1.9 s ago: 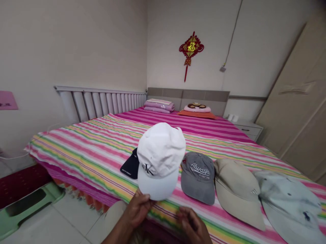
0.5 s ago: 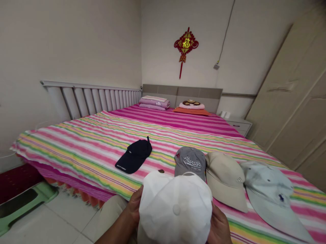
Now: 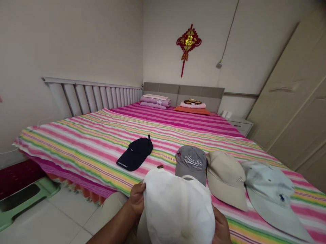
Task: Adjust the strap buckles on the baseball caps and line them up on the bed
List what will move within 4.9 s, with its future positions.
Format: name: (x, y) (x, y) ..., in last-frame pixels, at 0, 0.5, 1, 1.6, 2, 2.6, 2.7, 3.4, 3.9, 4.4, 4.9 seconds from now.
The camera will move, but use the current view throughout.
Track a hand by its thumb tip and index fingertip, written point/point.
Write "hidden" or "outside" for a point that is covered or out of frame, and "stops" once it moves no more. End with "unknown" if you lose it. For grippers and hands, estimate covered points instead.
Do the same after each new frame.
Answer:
white CK baseball cap: (178, 209) (174, 212) (172, 216) (166, 223) (163, 231) (164, 231) (164, 231) (166, 230) (167, 231) (168, 232) (167, 235)
left hand: (146, 185)/(151, 185) (151, 184)/(154, 185) (146, 185)/(153, 184) (158, 186)/(160, 186) (160, 193)/(159, 190) (161, 191)/(162, 188) (161, 191)/(162, 188) (167, 192)/(168, 189) (168, 192)/(169, 189) (169, 191)/(170, 189) (171, 192)/(171, 189)
right hand: (206, 204)/(200, 200) (214, 206)/(202, 202) (201, 212)/(192, 202) (199, 202)/(194, 208) (195, 201)/(192, 208) (179, 194)/(182, 201) (179, 193)/(182, 201) (175, 194)/(177, 205) (177, 193)/(180, 204) (177, 195)/(177, 202) (177, 194)/(177, 203)

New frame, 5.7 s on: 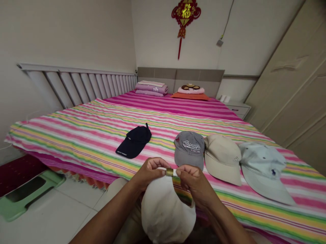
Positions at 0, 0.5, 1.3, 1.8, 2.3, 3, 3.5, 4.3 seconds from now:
white CK baseball cap: (167, 209) (167, 209) (173, 211) (176, 212) (175, 212) (173, 214) (171, 214) (173, 205)
left hand: (168, 172)/(168, 168) (168, 175)/(168, 167) (172, 174)/(172, 167) (172, 176)/(172, 168) (170, 175)/(170, 169) (159, 169)/(167, 169) (162, 177)/(164, 177) (158, 162)/(162, 161)
right hand: (176, 169)/(177, 177) (175, 169)/(176, 178) (174, 170)/(179, 178) (176, 169)/(177, 175) (173, 172)/(178, 179) (172, 173)/(176, 170) (174, 175)/(177, 183) (192, 172)/(187, 170)

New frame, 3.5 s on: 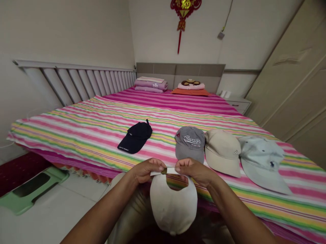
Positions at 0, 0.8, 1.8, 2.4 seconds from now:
white CK baseball cap: (173, 203) (176, 194) (179, 174) (173, 171)
left hand: (164, 170)/(166, 170) (160, 155)/(164, 155) (150, 152)/(159, 154) (154, 157)/(163, 158)
right hand: (176, 167)/(179, 175) (193, 164)/(188, 163) (215, 148)/(197, 150) (205, 153)/(185, 151)

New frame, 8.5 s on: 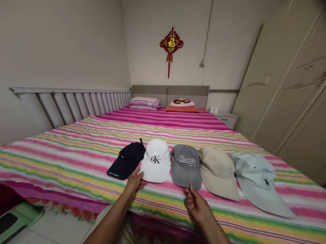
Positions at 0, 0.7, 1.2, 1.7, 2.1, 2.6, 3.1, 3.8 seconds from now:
dark navy baseball cap: (127, 160) (127, 160) (121, 162) (175, 198) (194, 221) (195, 220) (189, 226) (191, 238)
left hand: (143, 172)/(142, 167) (118, 174)/(115, 176) (119, 197)/(114, 183) outside/(167, 227) (162, 197)/(168, 195) (161, 194)/(162, 188) unknown
right hand: (188, 185)/(190, 188) (186, 198)/(186, 198) (179, 199)/(174, 202) (186, 201)/(180, 184) (225, 216)/(211, 214) (229, 231)/(216, 202) (225, 229)/(216, 211) (228, 231)/(220, 221)

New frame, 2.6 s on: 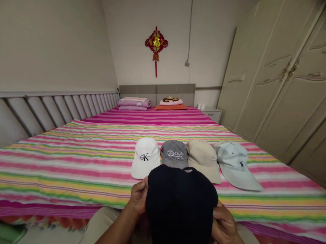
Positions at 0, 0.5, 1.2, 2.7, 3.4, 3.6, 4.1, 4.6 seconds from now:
dark navy baseball cap: (181, 205) (176, 211) (176, 220) (183, 217) (183, 223) (183, 222) (184, 224) (184, 226)
right hand: (208, 208)/(199, 187) (204, 207)/(198, 194) (205, 207)/(201, 201) (180, 184)/(185, 190) (177, 185)/(182, 193) (176, 186)/(181, 193) (182, 190)/(187, 198) (180, 182)/(182, 195)

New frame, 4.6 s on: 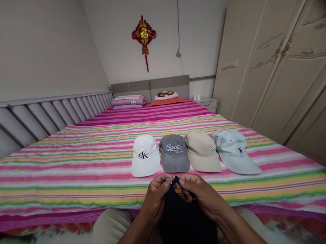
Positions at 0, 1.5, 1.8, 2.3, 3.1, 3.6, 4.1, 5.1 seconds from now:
dark navy baseball cap: (186, 220) (187, 223) (186, 224) (186, 224) (184, 226) (183, 230) (183, 231) (182, 228)
left hand: (170, 183)/(170, 179) (174, 190)/(173, 180) (174, 191)/(174, 182) (172, 191)/(170, 182) (175, 193)/(175, 188) (170, 186)/(176, 185) (161, 183)/(163, 180) (170, 192)/(170, 200)
right hand: (179, 177)/(182, 190) (179, 185)/(181, 191) (178, 185)/(181, 190) (178, 188)/(178, 187) (176, 190)/(182, 185) (171, 195)/(177, 191) (176, 197)/(180, 196) (187, 192)/(190, 198)

